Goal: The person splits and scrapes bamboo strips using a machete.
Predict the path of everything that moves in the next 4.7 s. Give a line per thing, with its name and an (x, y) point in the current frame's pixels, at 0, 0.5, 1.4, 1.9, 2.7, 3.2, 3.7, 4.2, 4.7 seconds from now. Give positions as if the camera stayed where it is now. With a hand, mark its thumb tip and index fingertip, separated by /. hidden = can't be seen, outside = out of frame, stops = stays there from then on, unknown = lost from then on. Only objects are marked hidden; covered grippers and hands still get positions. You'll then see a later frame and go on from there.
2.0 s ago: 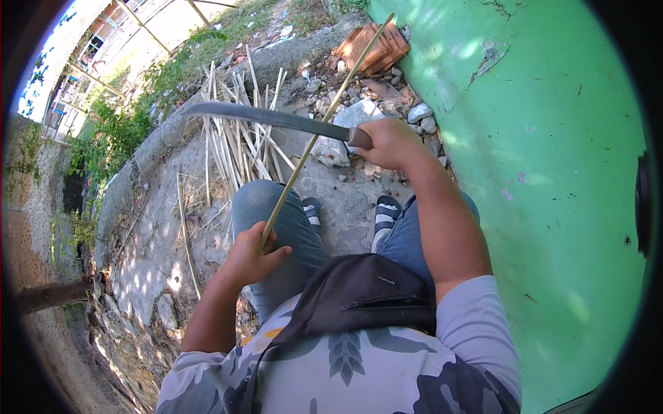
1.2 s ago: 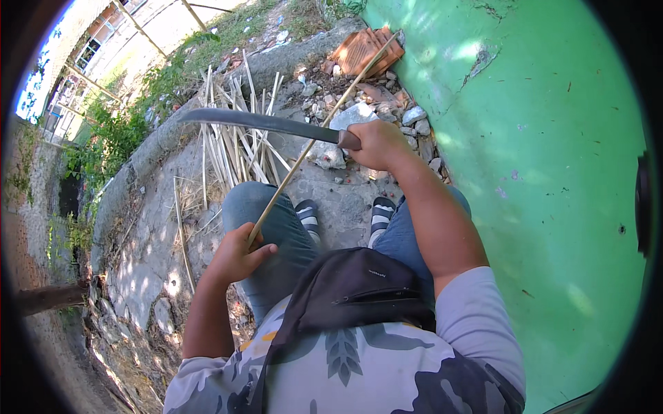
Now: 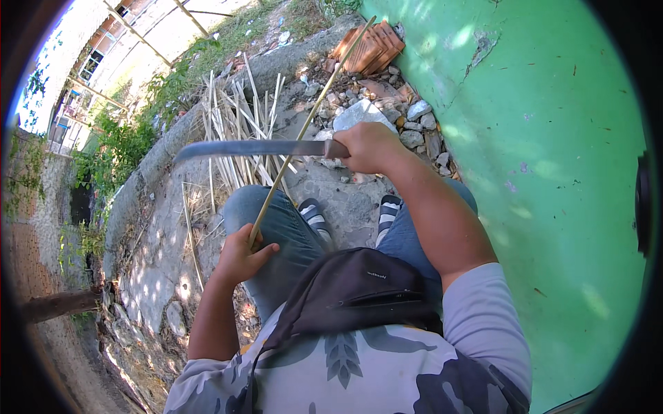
machete with brown handle: (273, 148) (276, 137) (296, 119) (287, 128) (304, 94) (307, 85) (313, 87) (332, 70) (336, 59)
long thin bamboo strip: (305, 128) (297, 126) (299, 136) (295, 145) (305, 154) (296, 146) (298, 148) (312, 154) (304, 145)
left hand: (277, 249)/(256, 245) (271, 254)/(251, 254) (271, 260)/(254, 261) (267, 277)/(250, 278) (262, 271)/(258, 277) (258, 270)/(254, 278) stops
right hand: (348, 153)/(347, 145) (355, 146)/(355, 138) (361, 144)/(366, 135) (358, 141)/(360, 133) (366, 134)/(372, 127) (365, 133)/(371, 126) (369, 129)/(376, 123) (382, 120)/(385, 112) (383, 111)/(390, 102)

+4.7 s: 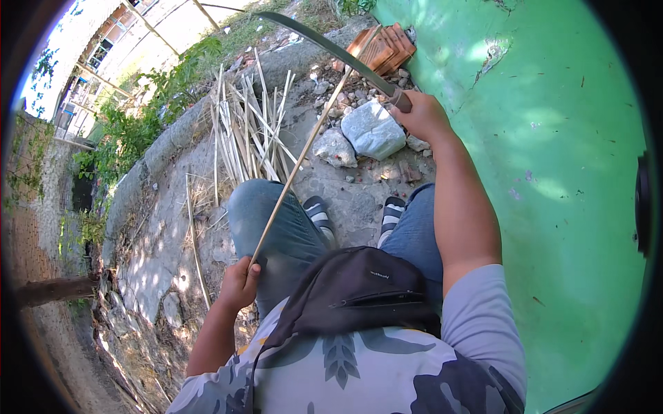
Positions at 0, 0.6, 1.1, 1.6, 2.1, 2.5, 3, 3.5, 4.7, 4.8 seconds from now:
machete with brown handle: (346, 58) (336, 62) (355, 45) (374, 37) (391, 36) (280, 114) (277, 142) (279, 137) (299, 122) (308, 104)
long thin bamboo strip: (310, 142) (302, 146) (316, 152) (313, 157) (314, 145) (286, 133) (303, 150) stops
left hand: (259, 264)/(253, 273) (256, 283)/(251, 290) (260, 280)/(254, 287) (260, 279)/(253, 286) (255, 276)/(249, 284) (267, 220)/(263, 224) (295, 219)/(281, 214) (295, 224)/(283, 218) (298, 221)/(286, 209) (296, 219)/(285, 206)
right hand: (390, 112)/(397, 104) (396, 109)/(403, 103) (407, 101)/(415, 98) (403, 103)/(410, 100) (404, 98)/(415, 93) (355, 137)/(361, 125) (348, 151)/(349, 145) (346, 149)/(352, 145) (360, 145)/(361, 141) (358, 139)/(360, 136)

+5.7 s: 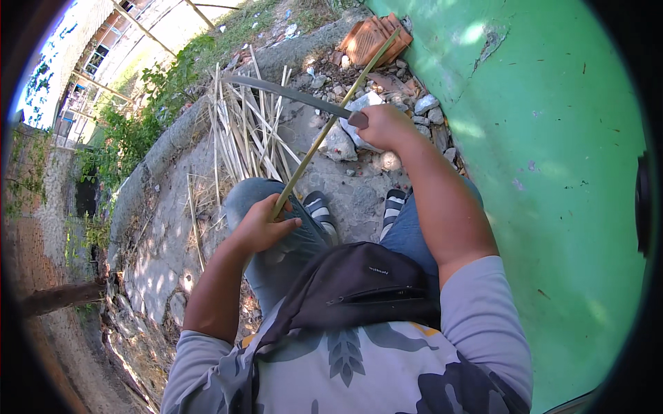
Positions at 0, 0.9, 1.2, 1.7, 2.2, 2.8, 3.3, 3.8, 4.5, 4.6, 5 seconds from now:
machete with brown handle: (304, 97) (277, 154) (303, 97) (298, 104) (302, 107) (292, 118) (294, 102) (287, 115) (268, 156) (289, 102) (281, 135)
right hand: (360, 136)/(360, 129) (351, 149)/(348, 142) (358, 135)/(360, 128) (352, 138)/(352, 132) (358, 130)/(360, 126) (353, 142)/(353, 135) (352, 140)/(354, 134) (347, 148)/(350, 141) (337, 168)/(341, 159) (346, 149)/(346, 142) (351, 155)/(351, 148)

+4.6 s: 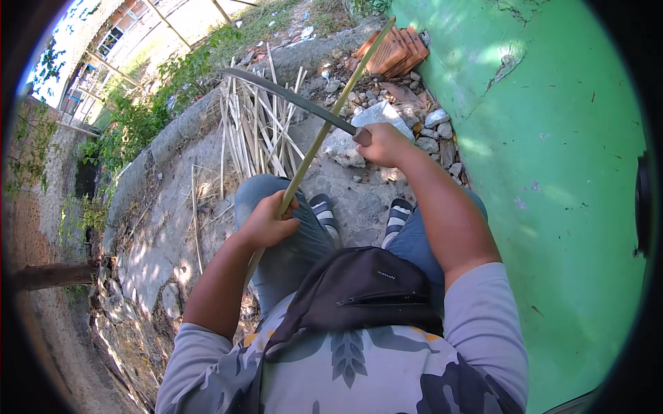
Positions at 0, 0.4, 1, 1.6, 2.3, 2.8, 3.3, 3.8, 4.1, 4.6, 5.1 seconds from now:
machete with brown handle: (307, 105) (296, 136) (318, 114) (297, 139) (308, 120) (300, 128) (308, 112) (310, 125) (298, 125) (285, 133) (283, 132)
left hand: (299, 224)/(294, 209) (300, 226)/(295, 211) (301, 226)/(296, 212) (299, 229)/(295, 214) (302, 227)/(296, 210) (300, 229)/(294, 212) (302, 229)/(295, 212) (304, 211)/(297, 211) (294, 196)/(296, 209) (280, 190)/(286, 205) (281, 189)/(286, 203)
right hand: (359, 155)/(358, 149) (363, 162)/(363, 156) (374, 147)/(374, 143) (365, 160)/(360, 154) (367, 154)/(363, 148) (361, 158)/(356, 152) (367, 150)/(366, 144) (360, 148)/(375, 137) (354, 153)/(366, 143) (339, 157)/(360, 145) (332, 157)/(354, 144)

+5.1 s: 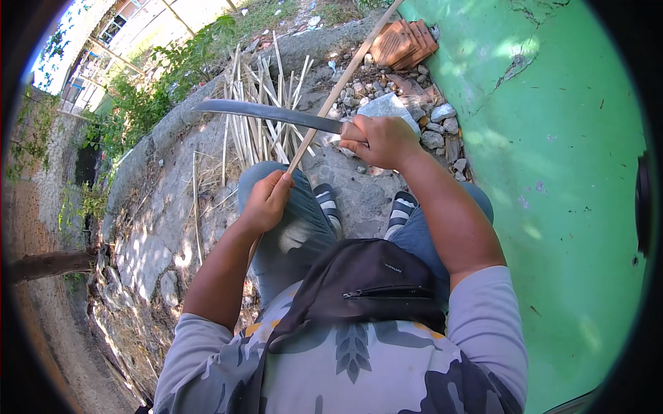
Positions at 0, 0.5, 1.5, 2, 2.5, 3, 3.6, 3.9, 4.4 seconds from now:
machete with brown handle: (292, 117) (291, 119) (302, 96) (294, 118) (322, 86) (325, 80) (326, 73) (328, 72) (340, 71)
long thin bamboo strip: (314, 128) (315, 129) (316, 129) (314, 130) (320, 131) (320, 135) (311, 129) (319, 133) (321, 140)
left hand: (287, 175)/(291, 189) (287, 176)/(291, 190) (288, 175)/(292, 189) (286, 176)/(291, 191) (289, 177)/(292, 190) (302, 205)/(290, 193) (297, 203)/(285, 191) (294, 204)/(289, 191) (301, 210)/(291, 194)
right hand: (342, 144)/(365, 133) (343, 144)/(361, 132) (348, 137)/(364, 125) (353, 138)/(367, 128) (371, 125)/(379, 118) (369, 126)/(376, 118) (360, 136)/(366, 128) (373, 118)/(383, 116) (380, 121)/(384, 115)

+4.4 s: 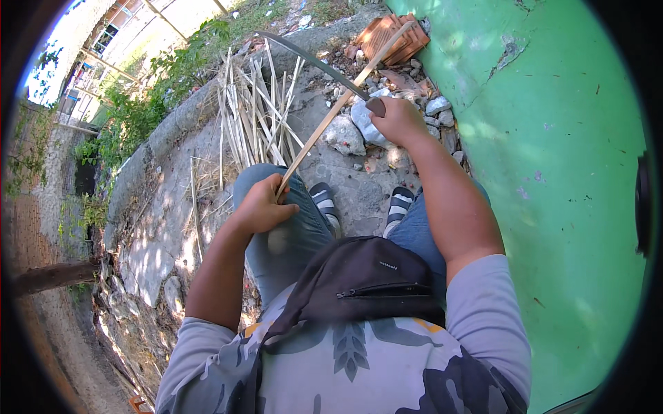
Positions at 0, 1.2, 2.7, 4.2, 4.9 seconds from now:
machete with brown handle: (327, 69) (289, 118) (313, 72) (337, 51) (324, 69)
right hand: (370, 118)/(375, 111) (357, 132)/(363, 125) (368, 119)/(374, 114) (382, 107)/(387, 101) (376, 116)/(378, 107)

